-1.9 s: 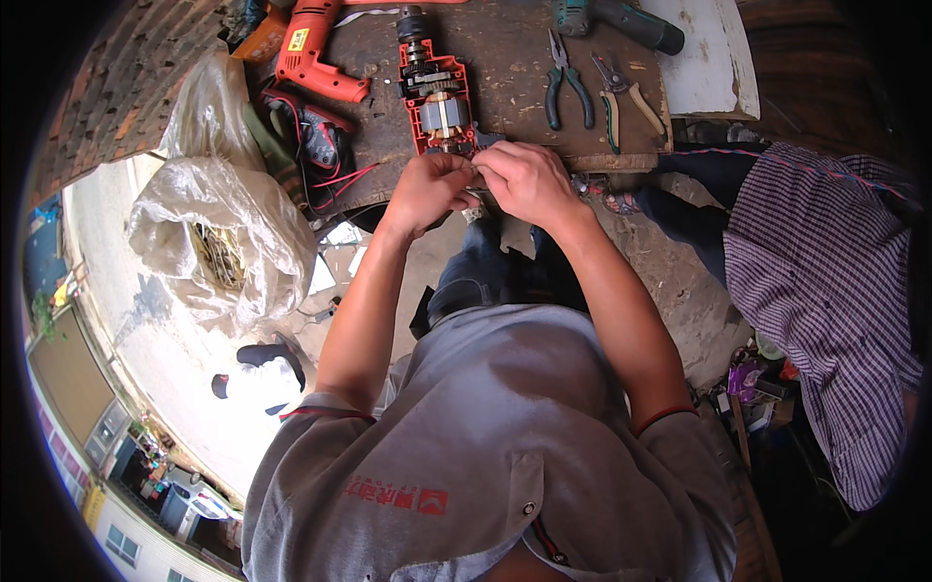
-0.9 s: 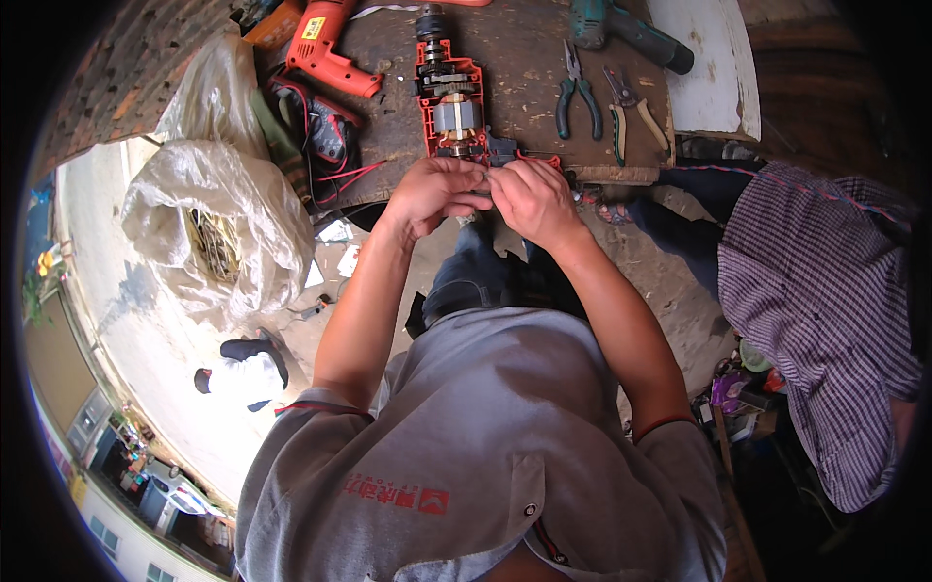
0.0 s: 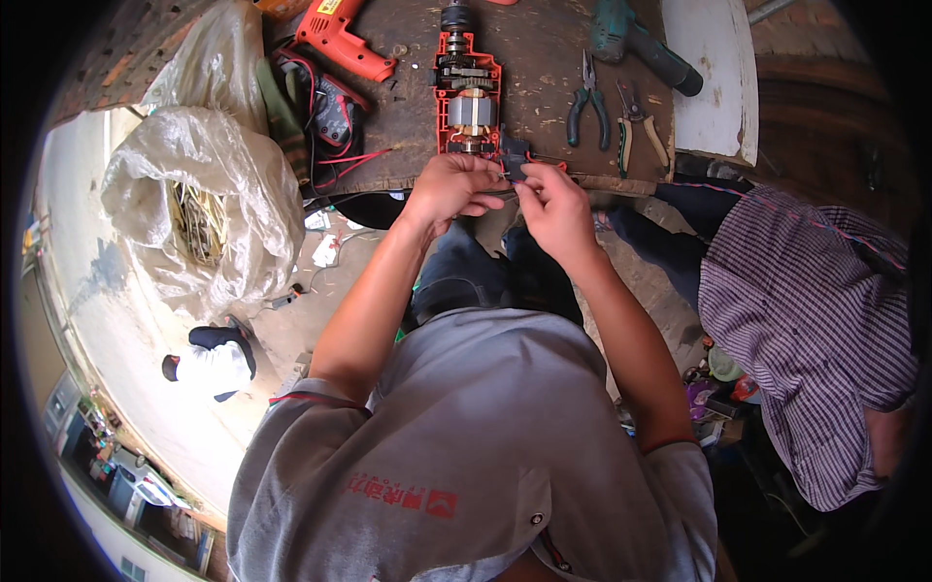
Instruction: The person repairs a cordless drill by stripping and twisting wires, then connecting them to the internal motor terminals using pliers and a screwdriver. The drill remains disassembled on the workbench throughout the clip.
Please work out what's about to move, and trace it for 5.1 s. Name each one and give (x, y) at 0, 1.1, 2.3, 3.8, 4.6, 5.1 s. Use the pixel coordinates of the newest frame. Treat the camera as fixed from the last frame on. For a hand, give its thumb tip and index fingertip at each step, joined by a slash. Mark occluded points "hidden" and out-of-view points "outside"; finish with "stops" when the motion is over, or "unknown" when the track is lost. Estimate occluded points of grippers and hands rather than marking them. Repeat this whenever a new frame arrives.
thin drill wires with white sleeve: (510, 180) (507, 178) (505, 177) (506, 177) (488, 181) (487, 179)
left hand: (493, 175)/(500, 174) (497, 174)/(505, 174) (499, 173)/(507, 175) (499, 175)/(508, 176) (469, 199)/(465, 179) (474, 198)/(472, 177)
right hand: (521, 185)/(523, 172) (507, 185)/(515, 174) (513, 183)/(512, 173) (513, 183)/(514, 175) (510, 183)/(514, 172) (508, 178)/(498, 169)

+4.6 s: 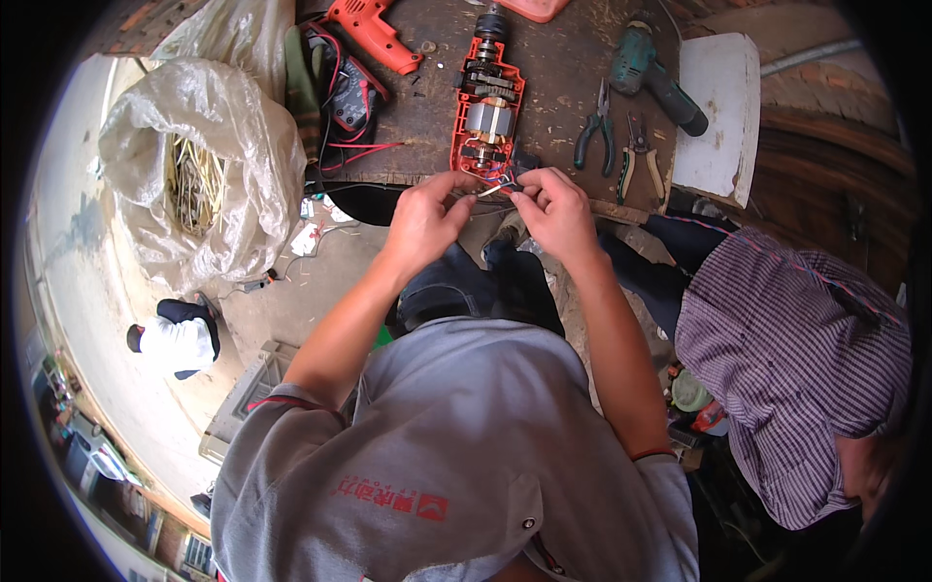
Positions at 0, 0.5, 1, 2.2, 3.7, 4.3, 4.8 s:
left hand: (472, 205)/(469, 185) (475, 205)/(477, 183) (473, 205)/(479, 192) (477, 190)/(481, 177) (488, 189)/(486, 179) stops
right hand: (514, 194)/(519, 184) (513, 190)/(504, 179) (510, 182)/(499, 177) (501, 184)/(505, 176) stops

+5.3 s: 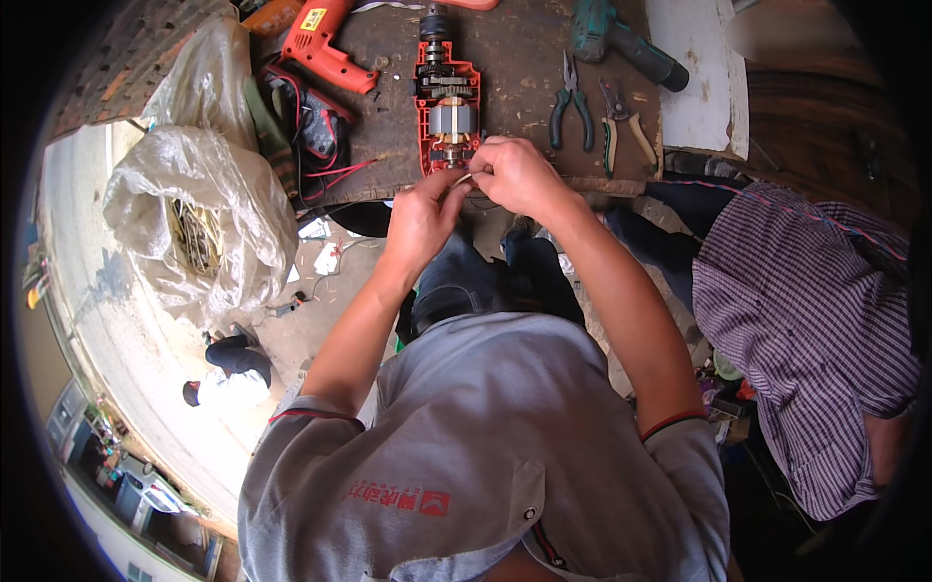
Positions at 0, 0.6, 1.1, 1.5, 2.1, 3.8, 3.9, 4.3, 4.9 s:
left hand: (461, 190)/(457, 177) (451, 186)/(449, 177) (453, 180)/(453, 172) (468, 183)/(465, 171) (467, 174)/(465, 168) (444, 208)/(444, 201) stops
right hand: (481, 175)/(477, 172) (479, 174)/(478, 170) (479, 173)/(478, 167) (482, 171)/(477, 166) (486, 166)/(478, 164) (451, 183)/(448, 193) (451, 184)/(449, 194) (457, 183)/(453, 201) (461, 178)/(455, 197)

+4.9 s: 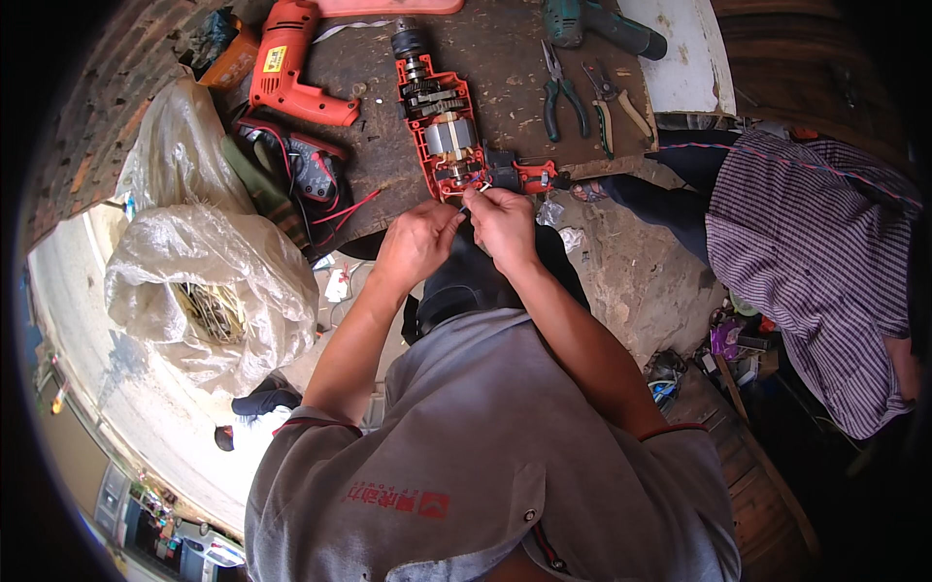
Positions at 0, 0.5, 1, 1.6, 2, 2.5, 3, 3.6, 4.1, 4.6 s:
thin drill wires with white sleeve: (476, 194) (478, 192) (479, 188) (477, 187) (467, 200) (457, 199) (455, 192) stops
left hand: (458, 220)/(453, 217) (457, 220)/(452, 217) (468, 211)/(465, 211) (471, 209)/(461, 213) (439, 225)/(426, 209) (452, 209)/(440, 203) (447, 198)/(428, 190) (450, 198)/(430, 179) (451, 194)/(432, 180) (451, 190)/(435, 179)
right hand: (467, 188)/(465, 209) (468, 186)/(464, 204) (465, 189)/(469, 206) (470, 184)/(469, 208) (507, 193)/(508, 182) (472, 213)/(472, 184) (469, 193)/(476, 180) (472, 192)/(479, 183) (476, 197)/(478, 188) (471, 203)/(472, 189)

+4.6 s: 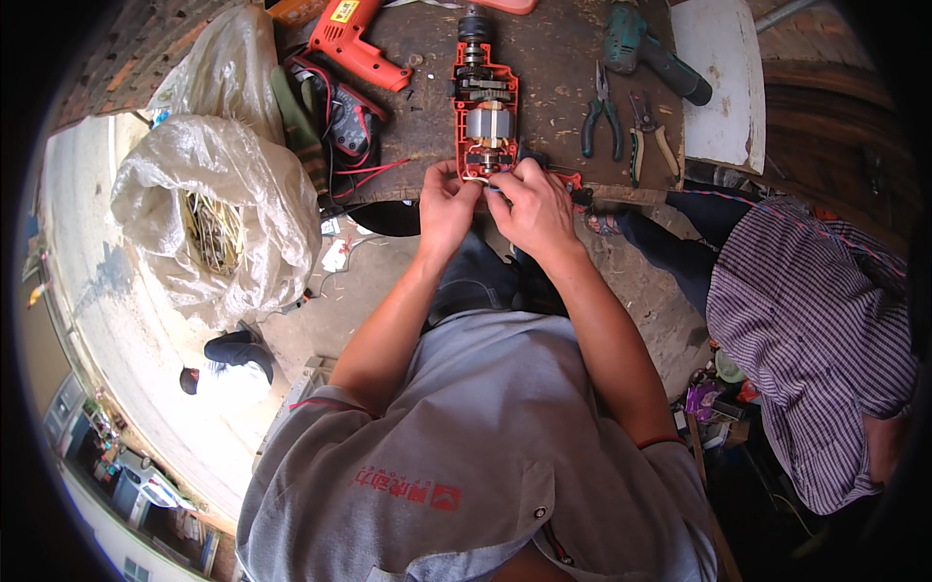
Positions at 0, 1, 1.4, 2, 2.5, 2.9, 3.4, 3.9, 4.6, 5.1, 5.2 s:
thin drill wires with white sleeve: (479, 180) (487, 180) (488, 181) (482, 181) (484, 185) (487, 183) (497, 181) (501, 183) (506, 182) (492, 180) (490, 180)
right hand: (493, 195)/(497, 183) (501, 185)/(512, 180) (500, 186)/(508, 176) (495, 190)/(497, 184) (495, 194)/(500, 181) (505, 185)/(509, 185) (528, 187)/(531, 178) (515, 184)/(521, 180) (512, 190)/(523, 178) (504, 186)/(511, 185) (505, 186)/(510, 186)

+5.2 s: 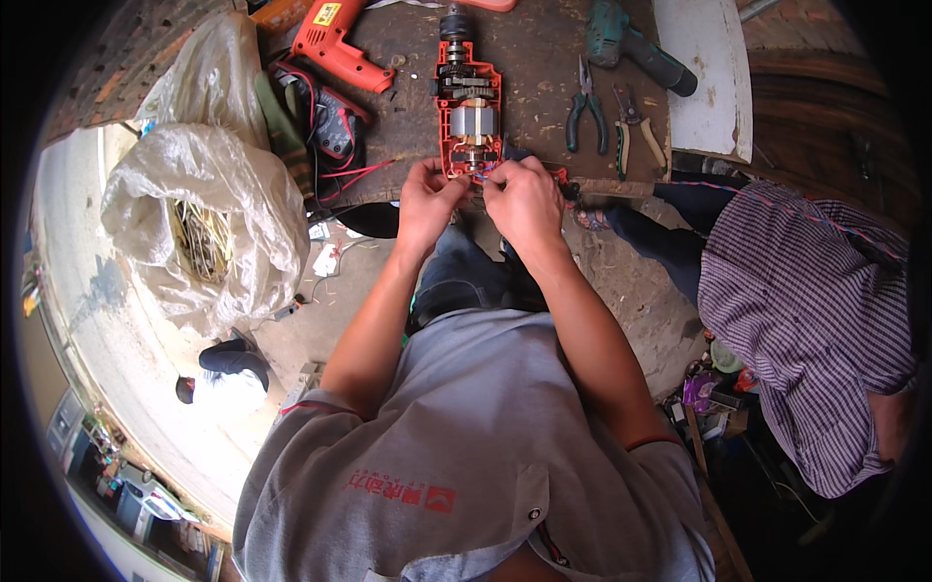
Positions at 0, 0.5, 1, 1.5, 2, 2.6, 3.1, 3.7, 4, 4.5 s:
left hand: (464, 177)/(450, 163) (473, 181)/(453, 163) (476, 175)/(451, 162) (477, 172)/(451, 162) (471, 172)/(455, 163) (478, 178)/(452, 165) (492, 181)/(450, 167) stops
right hand: (491, 182)/(496, 182) (497, 186)/(502, 177) (502, 184)/(514, 177) (496, 181)/(511, 171) (495, 178)/(510, 176) (504, 187)/(506, 187) (511, 180)/(508, 174) (499, 170)/(505, 167) (498, 168)/(508, 164) (514, 188)/(504, 166)

